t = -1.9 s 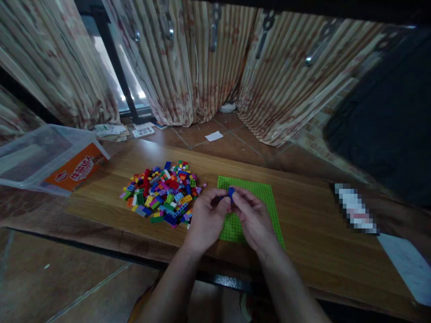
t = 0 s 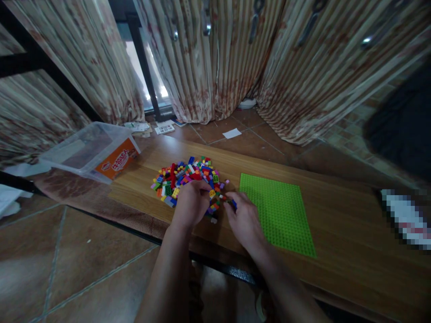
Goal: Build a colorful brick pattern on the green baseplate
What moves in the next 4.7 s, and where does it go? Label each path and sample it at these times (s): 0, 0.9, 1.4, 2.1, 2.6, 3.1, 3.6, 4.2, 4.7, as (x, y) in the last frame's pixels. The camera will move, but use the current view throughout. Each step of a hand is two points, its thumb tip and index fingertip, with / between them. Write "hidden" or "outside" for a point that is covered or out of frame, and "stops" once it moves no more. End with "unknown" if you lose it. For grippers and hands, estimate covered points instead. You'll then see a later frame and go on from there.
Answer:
blue brick: (233, 205) (225, 202) (221, 195) hidden hidden hidden hidden hidden hidden
gray brick: hidden hidden hidden (165, 204) (228, 186) (243, 194) (244, 193) (252, 190) (275, 203)
small light purple brick: hidden hidden hidden hidden (226, 181) (239, 188) (240, 188) (211, 183) hidden
left hand: (207, 194)/(215, 192) (146, 173)/(143, 171) (133, 179)/(126, 176) (123, 181)/(118, 177) (232, 187)/(234, 183) (248, 192)/(244, 189) (247, 192)/(242, 191) (212, 186)/(212, 179) (207, 187)/(210, 179)
right hand: (227, 202)/(222, 195) (215, 198)/(211, 188) (215, 193)/(211, 189) (168, 204)/(164, 202) (233, 187)/(233, 183) (243, 188)/(239, 188) (249, 185)/(243, 193) (251, 189)/(250, 191) (272, 204)/(270, 206)

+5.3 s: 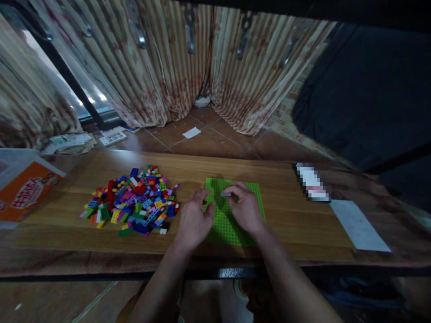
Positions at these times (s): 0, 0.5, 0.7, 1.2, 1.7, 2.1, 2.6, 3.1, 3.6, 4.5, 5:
blue brick: hidden hidden hidden hidden hidden hidden (182, 204) (222, 196) (222, 196) (222, 196) (225, 199)
gray brick: (226, 194) (227, 197) (227, 199) (227, 201) (222, 200) (223, 199) (226, 196) (234, 196) stops
left hand: (212, 203)/(213, 193) (215, 210)/(215, 198) (215, 211)/(214, 198) (214, 213)/(215, 201) (184, 208)/(187, 203) (172, 217)/(172, 210) (178, 209)/(185, 202) (216, 198)/(225, 197) (217, 198)/(226, 196) (218, 197)/(225, 197) (224, 202)/(229, 200)
right hand: (228, 196)/(221, 197) (229, 200)/(227, 197) (228, 198)/(225, 200) (226, 204)/(224, 202) (222, 200)/(219, 200) (223, 197)/(221, 195) (227, 201)/(223, 197) (238, 199)/(231, 196) stops

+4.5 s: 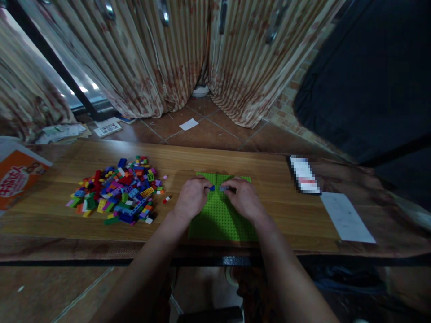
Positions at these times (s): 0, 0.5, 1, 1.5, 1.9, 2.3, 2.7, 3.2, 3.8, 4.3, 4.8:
blue brick: (211, 188) (212, 191) (218, 194) (217, 194) (217, 194) (216, 194) (214, 194) (219, 178) (222, 175) (214, 198) (213, 193)
gray brick: (224, 188) (224, 188) (224, 188) (224, 188) (231, 188) (234, 188) (236, 190) hidden hidden hidden hidden
left hand: (207, 189)/(215, 188) (212, 193)/(217, 191) (214, 196)/(220, 194) (213, 194)/(219, 195) (213, 196)/(219, 196) (212, 197)/(219, 191) (205, 195)/(212, 187) (205, 193)/(215, 191) (202, 192)/(209, 186) (199, 194)/(206, 189) (199, 196)/(207, 190)
right hand: (226, 190)/(219, 188) (227, 190)/(221, 187) (227, 190)/(221, 187) (227, 190)/(221, 188) (234, 190)/(228, 188) (236, 191)/(231, 186) (238, 193)/(232, 186) (221, 191)/(217, 187) (219, 178)/(217, 177) (215, 201)/(208, 197) (214, 197)/(208, 194)

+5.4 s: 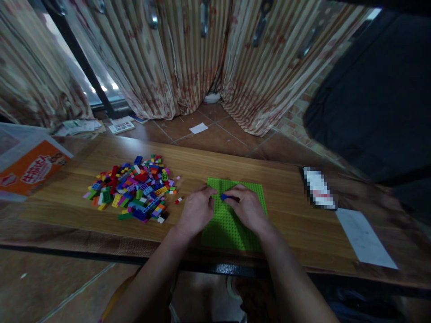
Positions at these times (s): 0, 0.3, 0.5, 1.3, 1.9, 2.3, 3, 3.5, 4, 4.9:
left hand: (211, 199)/(220, 195) (212, 200)/(220, 195) (216, 202)/(224, 197) (215, 206)/(222, 195) (217, 205)/(222, 197) (219, 207)/(223, 197) (225, 199)/(228, 197) (215, 197)/(217, 194) (200, 190)/(206, 183) (121, 197)/(128, 187)
right hand: (226, 199)/(221, 196) (226, 199)/(220, 196) (226, 199)/(220, 197) (227, 199)/(223, 197) (228, 195)/(226, 197) (228, 195)/(226, 198) (249, 197)/(247, 196) (244, 196)/(242, 195) (240, 196)/(240, 195) (239, 195)/(240, 193)

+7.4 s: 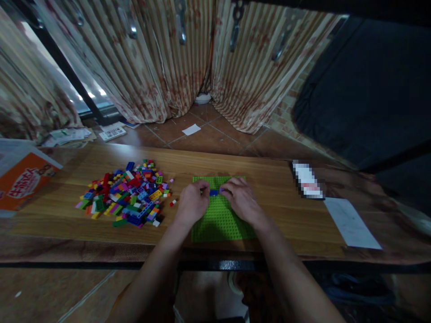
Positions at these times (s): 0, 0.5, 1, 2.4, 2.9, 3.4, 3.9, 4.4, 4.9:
left hand: (207, 190)/(212, 188) (206, 196)/(212, 190) (207, 197)/(213, 192) (212, 203)/(222, 189) (217, 202)/(225, 192) (210, 201)/(219, 186) (184, 182)/(188, 172) (140, 207)/(141, 206) (151, 202)/(152, 194)
right hand: (221, 192)/(219, 192) (219, 193)/(216, 194) (220, 193)/(216, 193) (229, 193)/(225, 192) (229, 193)/(224, 193) (228, 195)/(225, 186) (225, 191)/(221, 192) (214, 192)/(212, 192) (211, 194)/(208, 194)

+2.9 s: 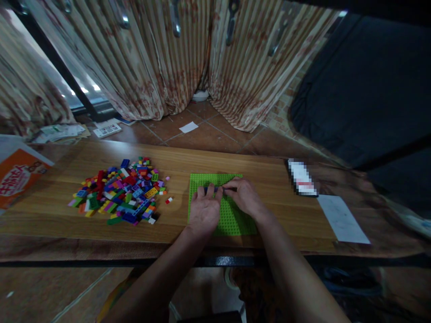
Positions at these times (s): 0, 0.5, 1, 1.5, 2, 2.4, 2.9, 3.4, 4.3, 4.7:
small yellow brick: hidden hidden hidden hidden hidden hidden (189, 184) (208, 192) stops
left hand: (214, 199)/(221, 189) (207, 198)/(216, 183) (181, 179)/(185, 169) (135, 204)/(137, 203) (147, 199)/(148, 191) (148, 197)/(152, 191) (190, 187)/(190, 187) (207, 193)/(210, 192) (204, 196)/(207, 195) (204, 196)/(206, 195)
right hand: (225, 190)/(221, 190) (225, 192)/(221, 184) (222, 188)/(218, 189) (210, 189)/(208, 190) (207, 191)/(204, 191) (213, 187)/(211, 188) (230, 179)/(227, 177) (208, 199)/(206, 191) stops

